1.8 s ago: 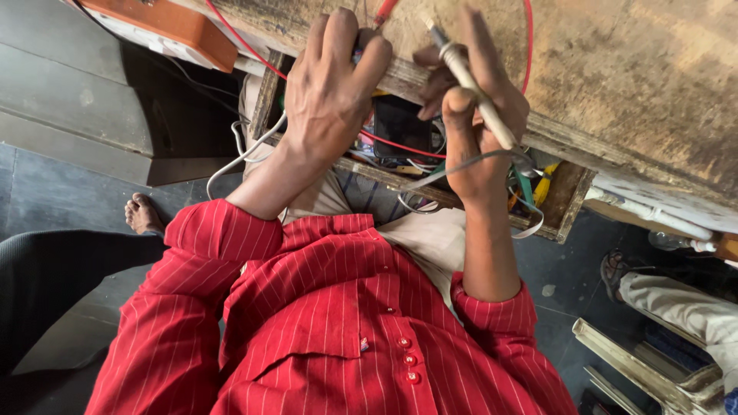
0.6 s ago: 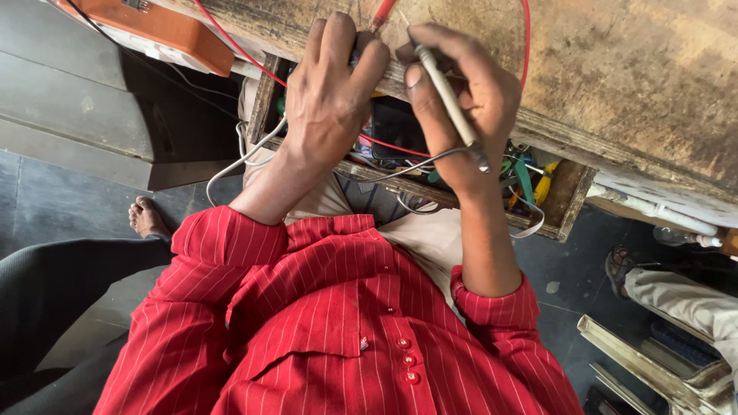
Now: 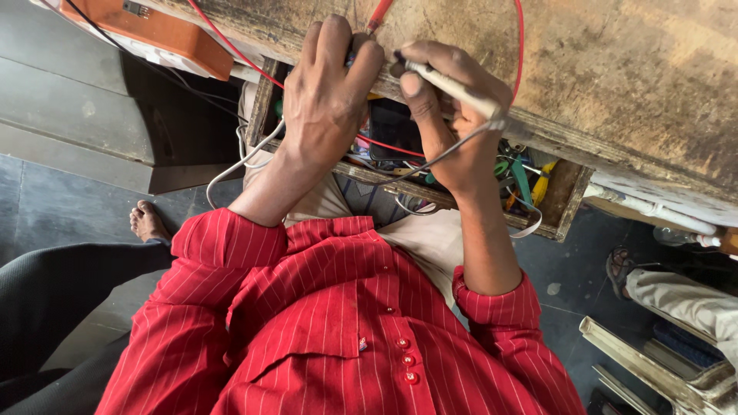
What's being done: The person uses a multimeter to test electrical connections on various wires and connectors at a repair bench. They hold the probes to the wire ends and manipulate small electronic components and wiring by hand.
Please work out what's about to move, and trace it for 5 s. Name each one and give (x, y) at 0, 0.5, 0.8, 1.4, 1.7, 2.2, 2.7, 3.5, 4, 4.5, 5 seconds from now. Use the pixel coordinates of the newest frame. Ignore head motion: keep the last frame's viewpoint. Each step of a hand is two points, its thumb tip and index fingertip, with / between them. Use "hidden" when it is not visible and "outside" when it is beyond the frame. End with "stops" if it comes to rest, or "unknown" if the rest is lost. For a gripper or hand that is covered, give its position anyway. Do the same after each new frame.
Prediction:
cream test probe with black lead: (452, 88) (440, 43) (416, 16) (444, 25) (447, 23) (428, 86) (460, 106) (459, 92) (467, 58) (464, 65) (462, 71)
red test probe with red lead: (381, 12) (381, 12) (380, 14) (396, 6) (398, 6) outside stops
grey cable with white connectors: (217, 180) (228, 175) (240, 172) (254, 160) (244, 164) (223, 168) (199, 171) (197, 168) (203, 168) (205, 169) (181, 176)
left hand: (361, 74)/(366, 58) (363, 70)/(368, 52) (369, 59)/(371, 39) (371, 52)/(367, 36) (371, 43)/(366, 31) (375, 56)/(369, 41) (359, 55)/(359, 36) (363, 59)/(362, 35) (365, 62)/(364, 37) (361, 57)/(360, 33) (379, 64)/(366, 44)
right hand: (407, 78)/(410, 52) (415, 10)/(429, 4) outside/(408, 9) outside outside (411, 62)/(424, 30) (414, 98)/(413, 76) (404, 79)/(401, 64) (403, 63)/(397, 57) (398, 74)/(393, 65) (398, 73)/(391, 62)

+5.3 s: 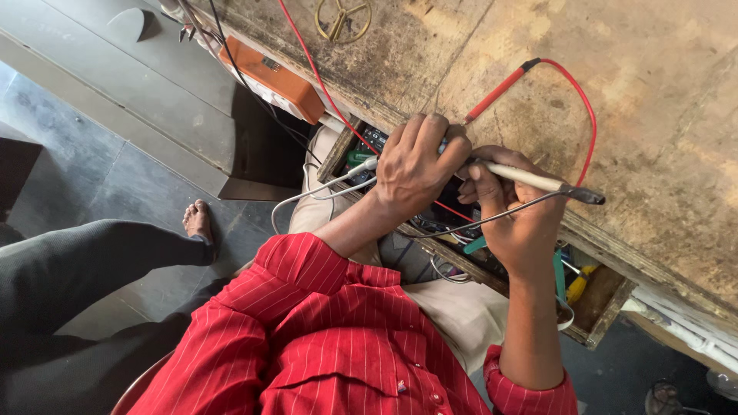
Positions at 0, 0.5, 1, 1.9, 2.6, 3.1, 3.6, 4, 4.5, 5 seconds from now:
cream test probe with black lead: (530, 179) (524, 178) (531, 171) (538, 156) (534, 165) (521, 194) (510, 181) (535, 190) (540, 209) outside
red test probe with red lead: (497, 92) (497, 92) (497, 92) (497, 92) (497, 92) (497, 92) (504, 129) (528, 132) (516, 160) outside
grey cable with white connectors: (284, 203) (285, 204) (288, 206) (285, 205) (283, 207) (289, 201) (291, 198) (293, 191) (319, 172) (416, 234)
left hand: (462, 151)/(458, 138) (458, 151)/(458, 136) (458, 148)/(461, 128) (462, 149)/(461, 124) (454, 146)/(459, 123) (450, 127)/(453, 113) (457, 136)/(463, 123) (442, 159)/(449, 122) (419, 144)/(434, 83) (251, 206)/(262, 209)
right hand: (475, 164)/(475, 154) (469, 164)/(474, 155) (478, 156)/(481, 156) (477, 146)/(477, 148) (471, 151)/(476, 145) (467, 171)/(479, 149) (495, 132)/(489, 104) (514, 132)/(518, 122) (489, 159)/(493, 147) outside

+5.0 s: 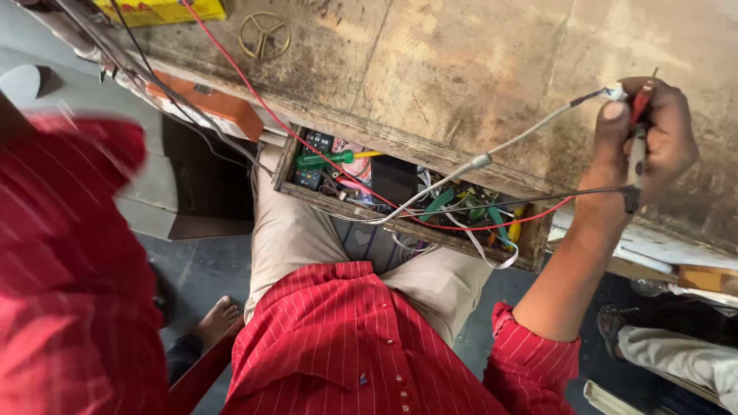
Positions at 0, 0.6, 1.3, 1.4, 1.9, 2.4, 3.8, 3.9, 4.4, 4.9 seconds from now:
cream test probe with black lead: (637, 156) (557, 223) (673, 203) (723, 206) (646, 213) (634, 222) (538, 263) (538, 263) (523, 257) (539, 253)
red test probe with red lead: (641, 104) (533, 184) (726, 137) outside (695, 178) (682, 184) (545, 205) (538, 201) (523, 200) (540, 216)
grey cable with white connectors: (369, 221) (323, 214) (389, 183) (485, 165) (461, 147) (376, 51) (457, 56) (458, 53) (463, 57) (454, 63)
left hand: (208, 238)/(219, 239) (255, 269)/(262, 283) (289, 184)/(279, 186) (355, 176)/(338, 162) (490, 156)/(477, 118) (486, 103)/(471, 104) (503, 179)/(529, 152) (502, 177)/(530, 142) (507, 179)/(532, 166) (509, 204)/(518, 187)
right hand: (612, 100)/(616, 93) (500, 180)/(500, 176) (690, 131)/(684, 130) outside/(730, 154) (687, 163)/(666, 164) (670, 170)/(664, 167) (533, 205)/(550, 184) (533, 204)/(545, 182) (522, 203)/(529, 184) (528, 213)/(529, 208)

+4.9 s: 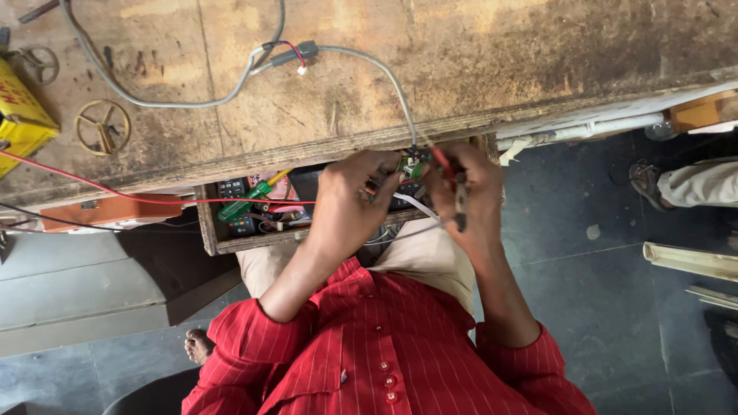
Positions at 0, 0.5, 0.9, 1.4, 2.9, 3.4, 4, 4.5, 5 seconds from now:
cream test probe with black lead: (460, 202) (448, 208) (482, 223) (452, 209) (383, 197) (401, 171) (404, 187) (456, 197) (543, 175)
red test probe with red lead: (444, 164) (425, 162) (432, 158) (398, 167) (353, 137) (351, 109) (360, 157) (357, 149) (355, 149)
grey cable with white connectors: (246, 76) (245, 77) (240, 82) (223, 78) (220, 77) (216, 78) (216, 77) (220, 80) (221, 88)
left hand: (398, 176)/(396, 155) (395, 168)/(395, 149) (386, 163)/(381, 142) (344, 139)/(340, 118) (336, 140)/(332, 124) (333, 139)/(322, 122) (327, 144)/(322, 123) (320, 137)/(314, 117) (316, 134)/(312, 118)
right hand: (431, 167)/(430, 160) (415, 171)/(410, 158) (440, 166)/(434, 140) (394, 163)/(391, 129) (351, 130)/(343, 126) (350, 118)/(342, 108) (351, 162)/(340, 110) (442, 169)/(447, 132) (551, 151)/(561, 115)

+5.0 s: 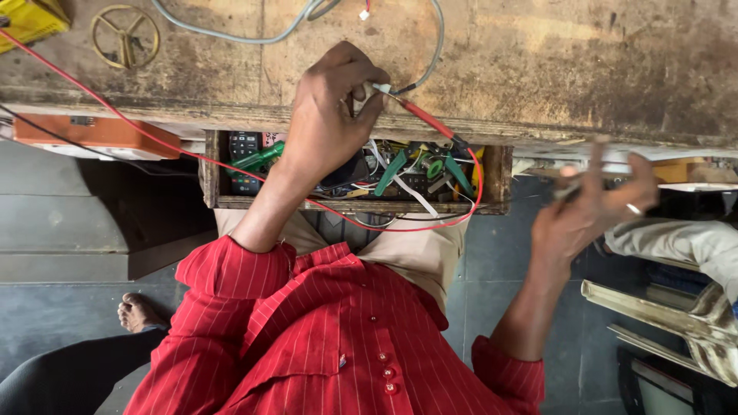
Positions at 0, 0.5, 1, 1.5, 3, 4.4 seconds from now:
cream test probe with black lead: (567, 194) (513, 165) (432, 85) (428, 73) (434, 92) (443, 82)
red test probe with red lead: (429, 120) (417, 128) (390, 150) stops
grey cable with white connectors: (297, 22) (296, 11) (255, 31) (297, 14) (289, 42) (282, 29)
left hand: (377, 99)/(382, 81) (361, 93)/(369, 68) (353, 28)/(353, 8) (352, 46)/(357, 16) (349, 68)/(356, 53) (344, 62)/(348, 50)
right hand: (578, 172)/(600, 140) (510, 120)/(537, 73) (403, 55)/(398, 36) (382, 65)/(388, 46) (392, 85)/(389, 74) (402, 70)/(395, 48)

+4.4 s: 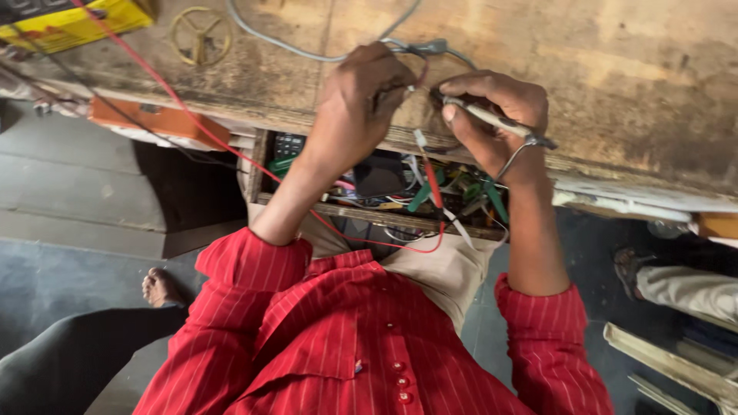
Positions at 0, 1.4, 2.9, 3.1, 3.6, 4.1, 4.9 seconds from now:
cream test probe with black lead: (494, 119) (481, 183) (471, 170) (493, 177) (498, 139) (499, 139) (503, 126)
red test probe with red lead: (432, 182) (455, 159) (443, 151) (441, 167) stops
grey cable with white connectors: (346, 55) (396, 40) (377, 40) (373, 40) (371, 41) (372, 41) (380, 44)
left hand: (399, 90)/(405, 80) (427, 106)/(423, 96) (427, 111)/(424, 100) (423, 109)/(423, 99) (420, 110)/(417, 98) (422, 111)/(417, 97) (424, 123)/(434, 102)
right hand: (454, 103)/(450, 82) (445, 158)/(459, 148) (444, 145)/(456, 127) (460, 133)/(479, 99) (464, 116)/(457, 108) (464, 116)/(459, 108) (453, 113)/(457, 115)

